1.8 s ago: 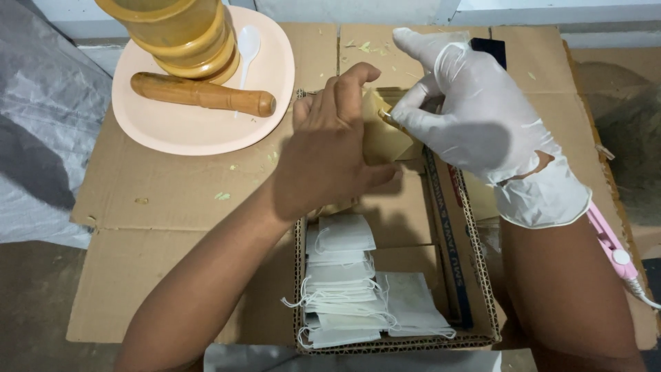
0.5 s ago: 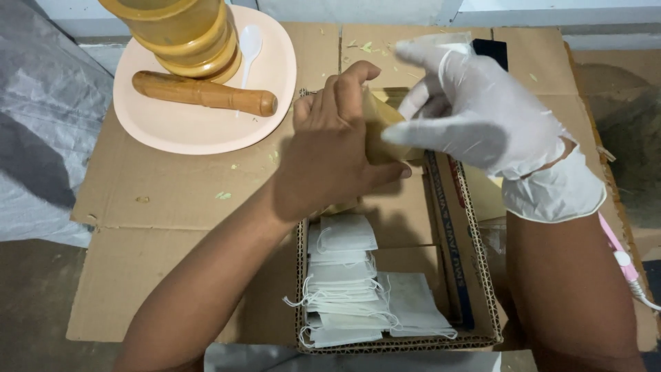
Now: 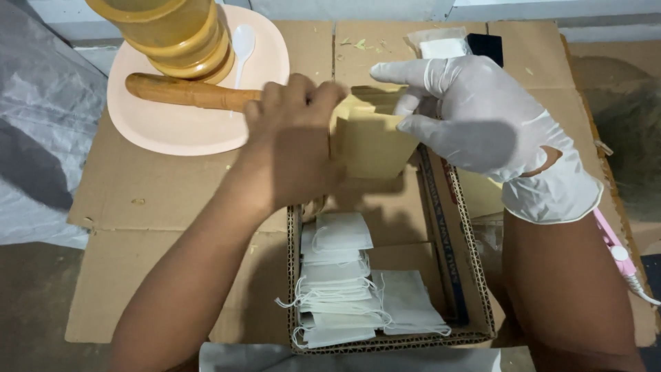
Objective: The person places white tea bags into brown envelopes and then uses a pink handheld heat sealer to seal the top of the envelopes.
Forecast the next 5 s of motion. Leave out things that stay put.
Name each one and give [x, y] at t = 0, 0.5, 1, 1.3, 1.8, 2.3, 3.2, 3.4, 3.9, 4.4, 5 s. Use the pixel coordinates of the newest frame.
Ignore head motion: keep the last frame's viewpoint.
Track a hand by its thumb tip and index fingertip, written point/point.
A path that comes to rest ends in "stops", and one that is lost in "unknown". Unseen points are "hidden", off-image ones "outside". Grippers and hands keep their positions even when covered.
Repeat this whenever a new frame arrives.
brown paper envelope: [374, 146] [371, 140] [374, 145] [376, 150] [379, 152] [380, 153] [379, 149] [376, 136] [376, 126] [374, 122] [401, 130]
bunch of brown envelopes: [318, 203] [315, 163] [318, 164] [310, 146] [304, 118] [306, 118] stops
left hand: [345, 165]/[337, 96] [316, 193]/[309, 170] [302, 208]/[322, 182] [303, 164]/[316, 163] [308, 164]/[312, 169] [339, 162]/[339, 141] [354, 132]/[356, 120] [351, 134]/[355, 98] [344, 115]/[351, 99] [335, 129]/[331, 101] [369, 152]/[364, 141]
right hand: [397, 123]/[375, 76] [399, 117]/[373, 76] [397, 120]/[377, 73] [398, 124]/[380, 76] [403, 126]/[381, 78] [400, 127]/[379, 78] [404, 121]/[379, 78] [394, 104]/[382, 70] [403, 111]/[381, 70] [402, 124]/[381, 78] [419, 127]/[411, 88]

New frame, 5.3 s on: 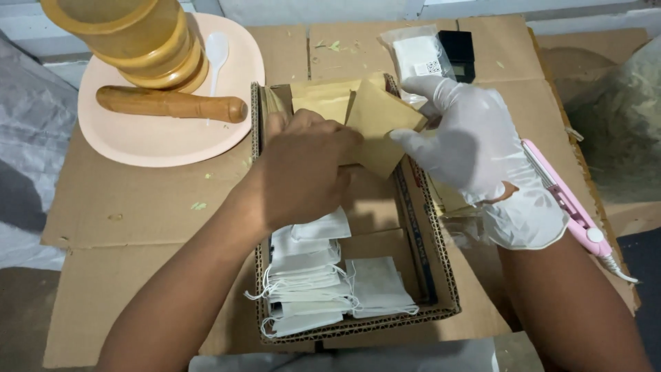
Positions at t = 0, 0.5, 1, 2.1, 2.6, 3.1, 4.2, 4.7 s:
pink handheld heat sealer: [565, 198] [565, 198] [565, 198] [565, 198] [569, 182] [623, 124] [406, 93] [372, 103]
brown paper envelope: [380, 128] [389, 120] [389, 120] [389, 120] [389, 120] [389, 120] [360, 125] [352, 135]
left hand: [342, 167]/[354, 157] [360, 163]/[372, 110] [375, 175]/[372, 83] [577, 167]/[593, 144] [564, 223]/[600, 171] [592, 136]/[592, 112] [336, 113]/[328, 118] [331, 128]/[321, 127]
right hand: [397, 131]/[397, 84] [403, 129]/[418, 83] [394, 149]/[405, 84] [618, 175]/[637, 149] [559, 204]/[572, 188] [620, 171]/[628, 123] [412, 117]/[404, 78] [381, 120]/[376, 98]

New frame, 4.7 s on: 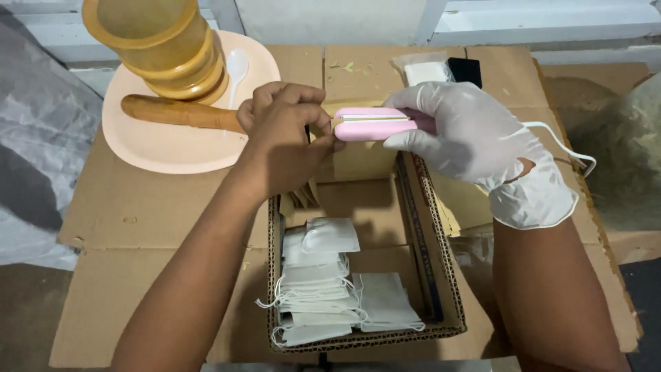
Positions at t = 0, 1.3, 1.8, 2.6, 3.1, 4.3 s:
left hand: [342, 145]/[332, 143] [357, 147]/[334, 152] [361, 148]/[336, 152] [370, 155]/[347, 132] [367, 145]/[357, 129] [367, 135]/[349, 138]
right hand: [390, 140]/[386, 119] [385, 129]/[378, 130] [384, 131]/[376, 132] [384, 129]/[384, 143] [384, 131]/[377, 137] [381, 131]/[385, 148]

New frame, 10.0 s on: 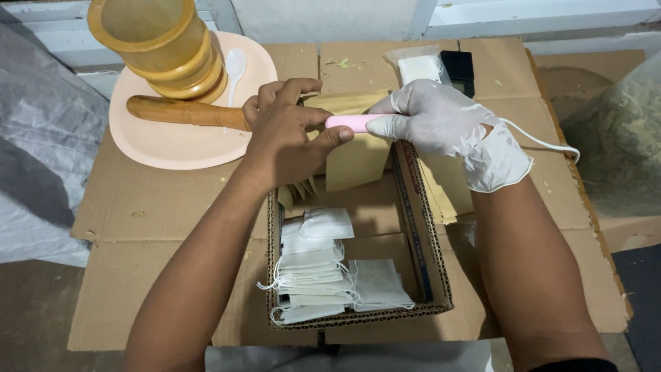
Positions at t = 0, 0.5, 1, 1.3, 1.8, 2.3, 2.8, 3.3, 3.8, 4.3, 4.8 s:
left hand: [354, 129]/[338, 135] [354, 129]/[339, 137] [355, 130]/[337, 140] [355, 130]/[335, 141] [354, 129]/[335, 142] [355, 130]/[334, 145] [354, 131]/[333, 147] [355, 131]/[333, 147] [354, 132]/[334, 145] [355, 131]/[336, 143] [355, 131]/[331, 147]

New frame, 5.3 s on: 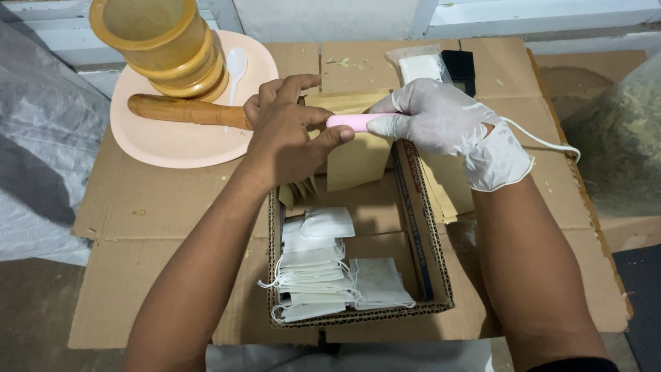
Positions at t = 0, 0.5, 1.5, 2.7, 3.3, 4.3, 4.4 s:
pink handheld heat sealer: [367, 123] [368, 120] [379, 109] [381, 84] [430, 120] [575, 177] [574, 180]
brown paper envelope: [358, 157] [357, 154] [362, 143] [352, 124] stops
left hand: [356, 129]/[339, 139] [354, 132]/[335, 131] [340, 140]/[328, 139] [335, 124]/[314, 96] [393, 154]/[384, 67] [581, 243]/[588, 154] [587, 251]/[588, 163]
right hand: [371, 125]/[368, 128] [372, 124]/[368, 124] [385, 117]/[378, 104] [383, 101]/[378, 69] [447, 154]/[438, 88] [555, 198]/[579, 187] [554, 199]/[575, 188]

